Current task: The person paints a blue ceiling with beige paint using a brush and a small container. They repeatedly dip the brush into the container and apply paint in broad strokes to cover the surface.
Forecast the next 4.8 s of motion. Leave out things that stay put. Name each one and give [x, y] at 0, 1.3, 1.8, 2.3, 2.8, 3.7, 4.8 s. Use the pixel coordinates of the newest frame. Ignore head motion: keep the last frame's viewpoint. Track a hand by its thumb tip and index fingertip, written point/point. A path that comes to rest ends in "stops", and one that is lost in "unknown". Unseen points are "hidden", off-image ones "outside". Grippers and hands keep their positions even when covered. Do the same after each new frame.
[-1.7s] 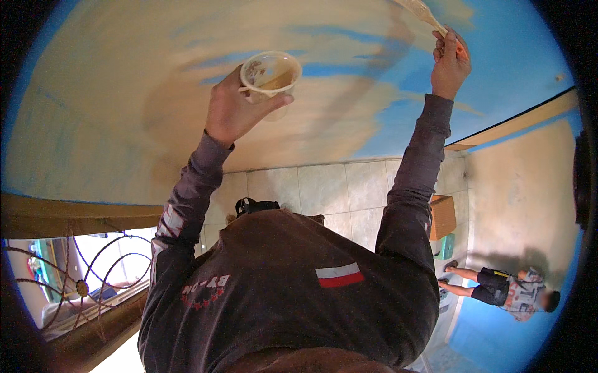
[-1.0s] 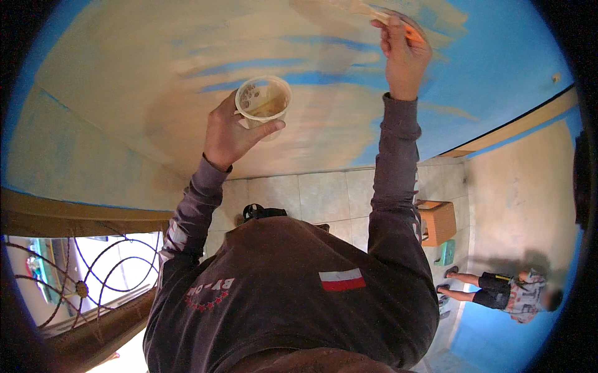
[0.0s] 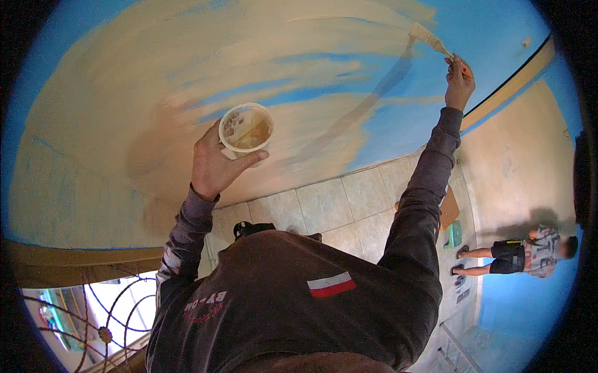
clear plastic paint cup: [246, 131] [239, 145] [239, 147] [234, 145] [233, 146] [229, 152] [243, 147]
paintbrush with orange handle: [443, 49] [426, 50] [384, 33] [385, 20] [450, 52] [370, 40] [360, 63]
left hand: [264, 154]/[237, 117] [257, 167]/[232, 130] [256, 171]/[232, 133] [251, 167]/[228, 130] [253, 169]/[228, 132] [248, 173]/[224, 139] [258, 170]/[238, 134]
right hand: [456, 58]/[452, 55] [441, 60]/[437, 55] [402, 43]/[394, 39] [403, 27]/[396, 22] [463, 62]/[458, 59] [385, 46]/[378, 42] [355, 73]/[362, 66]

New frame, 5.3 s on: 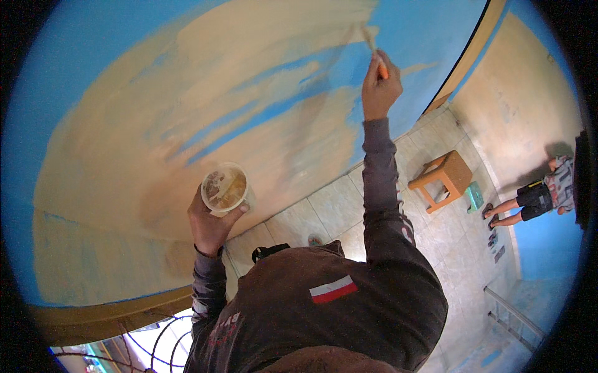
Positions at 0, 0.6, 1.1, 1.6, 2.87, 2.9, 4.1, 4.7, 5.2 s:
clear plastic paint cup: [225, 189] [224, 188] [216, 189] [215, 190] [219, 191] [219, 192] [219, 197] [230, 205] [227, 212]
paintbrush with orange handle: [375, 50] [298, 65] [286, 59] [385, 45] [406, 60] [406, 60] [334, 68] [376, 69] [220, 77]
left hand: [246, 205]/[217, 177] [244, 204]/[216, 178] [238, 204]/[210, 180] [237, 205]/[207, 179] [241, 207]/[211, 181] [241, 207]/[211, 181] [243, 212]/[209, 187] [251, 223]/[217, 194] [248, 229]/[213, 203]
right hand: [373, 60]/[376, 53] [294, 81]/[300, 68] [305, 60]/[299, 56] [402, 51]/[395, 47] [411, 69]/[412, 65] [408, 68]/[410, 64] [352, 72]/[346, 67] [377, 78]/[380, 72] [242, 75]/[235, 66]

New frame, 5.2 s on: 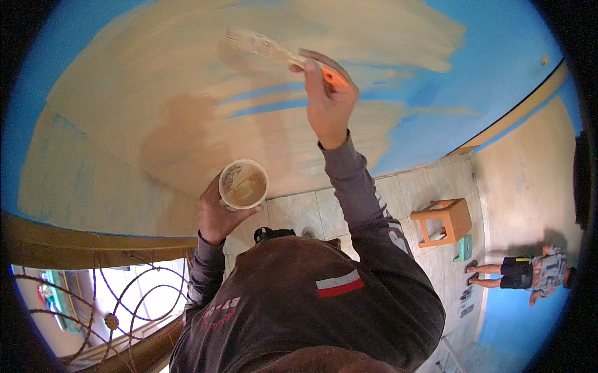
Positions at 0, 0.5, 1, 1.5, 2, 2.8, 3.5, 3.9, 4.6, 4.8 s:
clear plastic paint cup: [244, 185] [234, 187] [233, 186] [233, 175] [237, 185] [236, 167] [231, 141] [234, 87] [227, 96] [225, 104]
paintbrush with orange handle: [288, 57] [340, 14] [335, 42] [251, 141] [234, 168] [269, 144] [283, 119] [298, 51] [374, 19] [308, 23]
left hand: [259, 207]/[233, 171] [253, 210]/[223, 173] [250, 208]/[221, 172] [253, 197]/[221, 156] [255, 205]/[228, 160] [255, 191]/[225, 154] [252, 160]/[226, 130] [255, 95]/[228, 74] [246, 105]/[217, 86] [244, 115]/[216, 93]
right hand: [311, 64]/[305, 52] [363, 24]/[358, 19] [349, 50]/[347, 38] [258, 124]/[255, 124] [231, 174]/[236, 162] [281, 121]/[280, 127] [310, 102]/[304, 107] [335, 55]/[323, 56] [396, 30]/[388, 22] [318, 24]/[310, 17]

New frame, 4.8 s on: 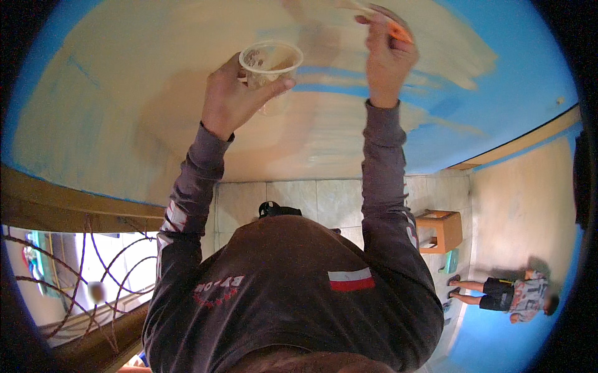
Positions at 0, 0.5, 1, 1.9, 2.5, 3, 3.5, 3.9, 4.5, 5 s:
clear plastic paint cup: [270, 70] [258, 78] [246, 105] [238, 121] [240, 126] [242, 127] [241, 126] [248, 127] [249, 127] [246, 137]
paintbrush with orange handle: [372, 14] [431, 23] [360, 19] [334, 42] [300, 39] [409, 57] [358, 34] [414, 58] [427, 68] [293, 53]
left hand: [290, 83]/[260, 58] [279, 94]/[250, 65] [266, 126]/[241, 93] [258, 145]/[228, 107] [258, 151]/[232, 112] [261, 153]/[234, 113] [260, 152]/[233, 111] [264, 154]/[238, 113] [266, 156]/[239, 112] [264, 167]/[234, 119]
right hand: [381, 18]/[374, 10] [448, 38]/[440, 31] [380, 30]/[376, 23] [356, 53]/[353, 47] [320, 46]/[318, 38] [424, 72]/[421, 64] [379, 43]/[375, 36] [431, 73]/[427, 65] [443, 83]/[438, 75] [311, 60]/[307, 53]

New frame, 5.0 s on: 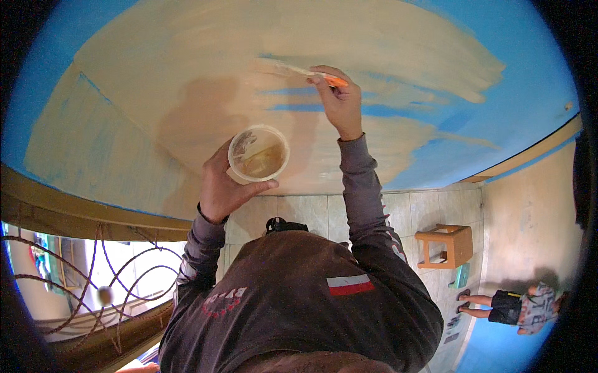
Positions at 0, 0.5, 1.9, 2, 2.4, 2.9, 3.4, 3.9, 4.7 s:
clear plastic paint cup: [258, 155] [257, 160] [249, 171] [251, 171] [258, 173] [253, 177] [258, 181] [257, 183] [265, 186]
paintbrush with orange handle: [304, 72] [409, 93] [301, 69] [332, 68] [318, 82] [351, 87] [275, 104] [362, 112] [371, 117]
left hand: [276, 185]/[246, 137] [274, 190]/[245, 143] [265, 201]/[237, 154] [266, 200]/[238, 153] [270, 205]/[244, 154] [266, 206]/[240, 157] [270, 210]/[246, 158] [269, 212]/[247, 160] [274, 215]/[258, 163]
right hand: [321, 79]/[318, 71] [419, 105]/[417, 96] [322, 83]/[320, 75] [350, 84]/[349, 75] [337, 99]/[335, 90] [365, 101]/[366, 94] [298, 114]/[294, 108] [371, 130]/[371, 123] [379, 134]/[378, 128]

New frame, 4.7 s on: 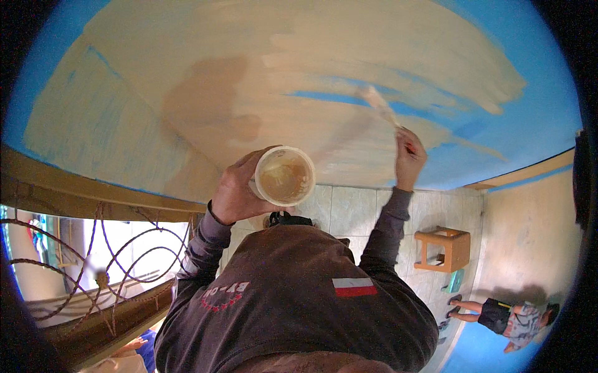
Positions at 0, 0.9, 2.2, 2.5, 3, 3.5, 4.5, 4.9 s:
clear plastic paint cup: [283, 176] [292, 181] [319, 196] [318, 201] [281, 205] [254, 198] [261, 191] [270, 189]
paintbrush with orange handle: [391, 117] [362, 112] [401, 114] [408, 124] [303, 104] [389, 126] [385, 103] [352, 102]
left hand: [290, 206]/[279, 152] [296, 209]/[290, 155] [328, 225]/[314, 174] [327, 227]/[314, 178] [291, 233]/[277, 183] [261, 222]/[249, 175] [268, 216]/[257, 170] [274, 215]/[265, 168]
right hand: [396, 134]/[396, 128] [376, 132]/[377, 126] [411, 129]/[411, 123] [417, 144]/[418, 140] [316, 115]/[312, 111] [394, 143]/[395, 139] [396, 120]/[396, 116] [367, 122]/[366, 116]

